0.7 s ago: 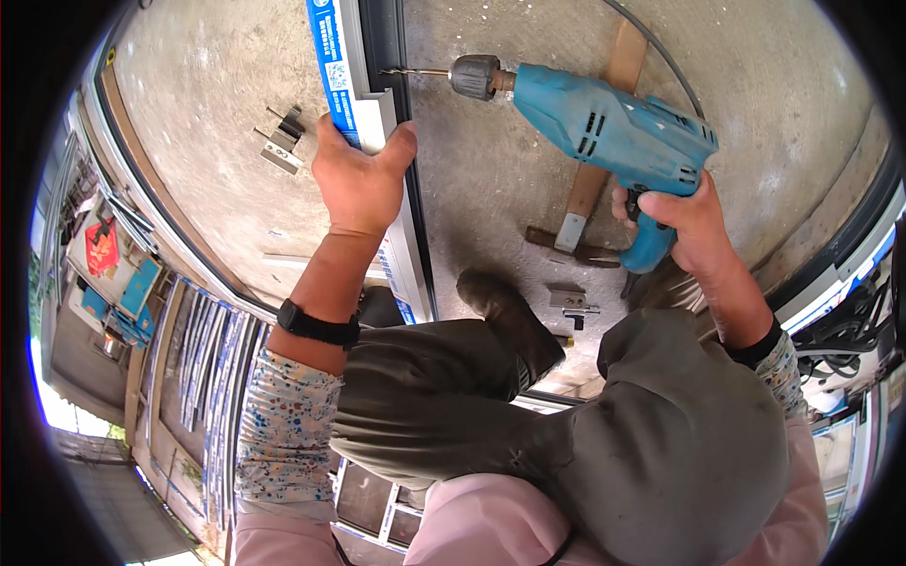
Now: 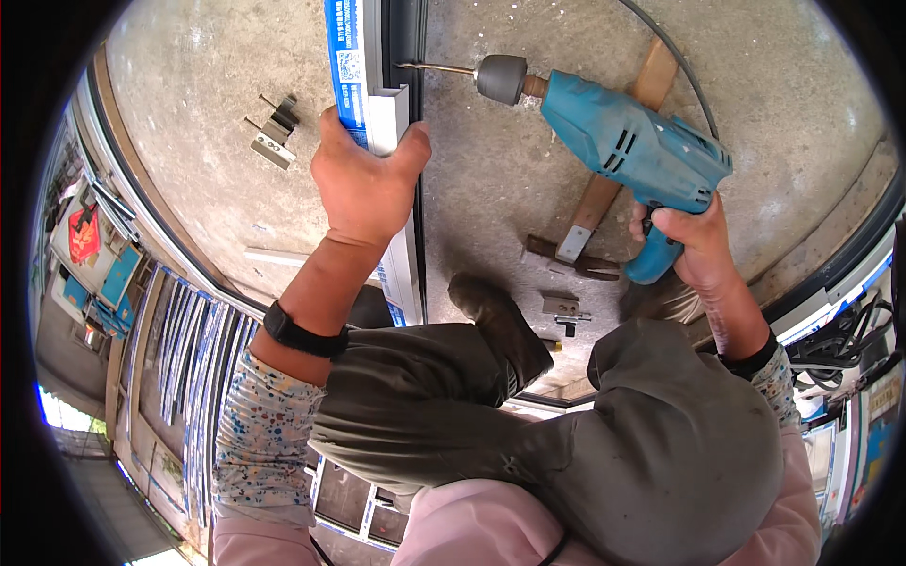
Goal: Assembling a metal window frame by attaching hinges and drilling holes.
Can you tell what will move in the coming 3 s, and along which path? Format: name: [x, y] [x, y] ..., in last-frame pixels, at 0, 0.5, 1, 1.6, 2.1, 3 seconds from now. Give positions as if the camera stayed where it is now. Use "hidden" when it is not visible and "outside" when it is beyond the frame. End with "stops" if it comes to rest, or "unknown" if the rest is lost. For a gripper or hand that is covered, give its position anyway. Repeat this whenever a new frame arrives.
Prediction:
teal electric drill: [630, 144] [634, 141] [631, 139] [630, 140] [621, 125] [624, 124]

